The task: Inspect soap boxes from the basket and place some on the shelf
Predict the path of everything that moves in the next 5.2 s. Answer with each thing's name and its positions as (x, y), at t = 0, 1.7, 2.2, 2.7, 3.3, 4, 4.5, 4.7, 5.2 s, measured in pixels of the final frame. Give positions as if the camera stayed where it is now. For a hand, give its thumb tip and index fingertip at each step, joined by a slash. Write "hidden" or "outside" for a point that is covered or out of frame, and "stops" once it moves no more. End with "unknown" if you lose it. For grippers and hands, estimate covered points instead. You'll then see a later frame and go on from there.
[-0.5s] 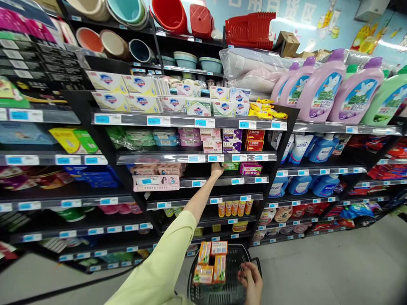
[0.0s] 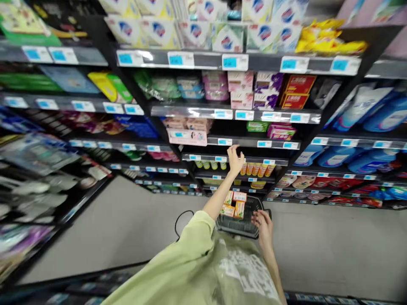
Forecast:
orange and white soap box: (239, 210) (236, 206) (236, 211) (236, 217) (207, 223) (195, 209) (203, 213) (204, 215) (208, 214)
left hand: (239, 154)/(238, 146) (203, 222)/(207, 219) (210, 220)/(214, 217) (227, 216)/(225, 209) (203, 227)/(212, 215) (195, 209)/(196, 202) (199, 213)/(202, 202) (197, 214)/(202, 203) (191, 207)/(197, 204)
right hand: (258, 213)/(257, 213) (229, 200)/(235, 199) unknown

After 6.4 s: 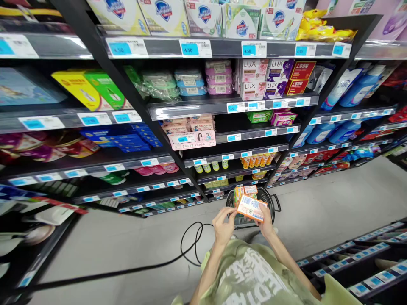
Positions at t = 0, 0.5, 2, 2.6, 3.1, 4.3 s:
orange and white soap box: (251, 208) (250, 208) (244, 211) (246, 214) (246, 212) (235, 215)
left hand: (235, 210)/(237, 211) (232, 210)/(234, 212) (237, 224)/(226, 204) (235, 229)/(227, 204) (238, 225)/(229, 200) (240, 227)/(233, 207)
right hand: (259, 203)/(252, 205) (255, 205)/(252, 202) (249, 224)/(253, 200) (252, 230)/(256, 205) (252, 228)/(257, 204) (248, 226)/(245, 203)

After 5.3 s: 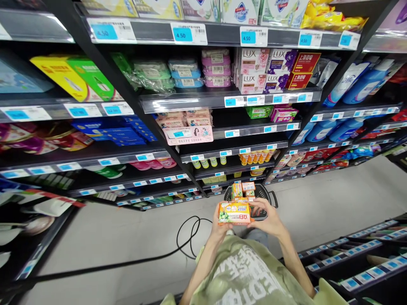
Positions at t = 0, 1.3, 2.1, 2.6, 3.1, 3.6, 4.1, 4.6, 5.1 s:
orange and white soap box: (234, 213) (230, 211) (243, 219) (249, 209) (245, 208) (246, 208) (242, 210) (239, 215) (237, 207)
left hand: (232, 226)/(227, 203) (229, 223)/(224, 201) (252, 237)/(245, 207) (238, 210)/(239, 205) (233, 209)/(232, 204) (235, 218)/(232, 205) (234, 219)/(228, 201) (228, 210)/(234, 206) (226, 203)/(227, 200)
right hand: (246, 227)/(251, 202) (245, 223)/(249, 199) (244, 230)/(240, 211) (246, 221)/(249, 200) (247, 218)/(253, 198) (249, 220)/(254, 199) (250, 207)/(242, 204) (246, 210)/(240, 209) (250, 204)/(243, 213)

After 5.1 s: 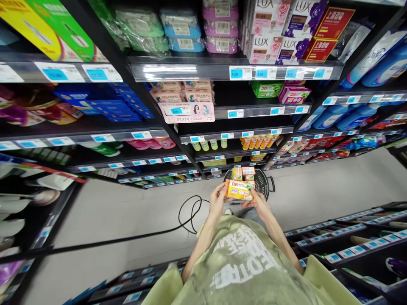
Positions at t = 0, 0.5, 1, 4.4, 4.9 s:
left hand: (228, 186)/(228, 183) (231, 188)/(230, 182) (237, 196)/(232, 187) (226, 184)/(230, 183) (225, 186)/(230, 185)
right hand: (251, 188)/(243, 196) (253, 190)/(247, 202) (241, 193)/(245, 183) unknown

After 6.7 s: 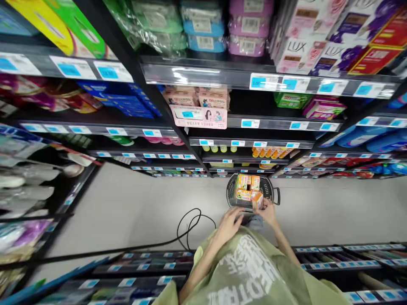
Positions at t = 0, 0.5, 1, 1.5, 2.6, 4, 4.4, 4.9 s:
orange and white soap box: (257, 200) (255, 218) (235, 209) (251, 214) (242, 212) (244, 209) (239, 212) (232, 213)
left hand: (241, 215)/(247, 211) (245, 211)/(246, 199) (228, 208)/(225, 201) (245, 229)/(245, 210) (236, 216)/(239, 210) (229, 208)/(233, 198) (229, 211)/(228, 196) (225, 212)/(221, 197)
right hand: (255, 206)/(258, 199) (260, 213)/(252, 211) (247, 210)/(242, 208) (256, 210)/(261, 203) (253, 215)/(250, 209) (259, 212)/(254, 209) (254, 217)/(251, 209) (245, 222)/(247, 216)

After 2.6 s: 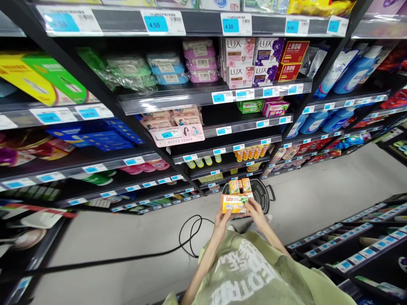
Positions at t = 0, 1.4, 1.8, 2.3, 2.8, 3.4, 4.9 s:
orange and white soap box: (235, 204) (236, 202) (232, 205) (226, 208) (228, 207) (223, 203) (231, 212)
left hand: (231, 209)/(233, 205) (222, 205)/(226, 198) (223, 206)/(220, 196) (220, 208)/(214, 199) (225, 209)/(217, 199) (219, 206)/(210, 197) (216, 205)/(220, 209)
right hand: (245, 203)/(242, 201) (249, 199)/(246, 200) (245, 204)/(242, 200) (239, 210)/(240, 206) stops

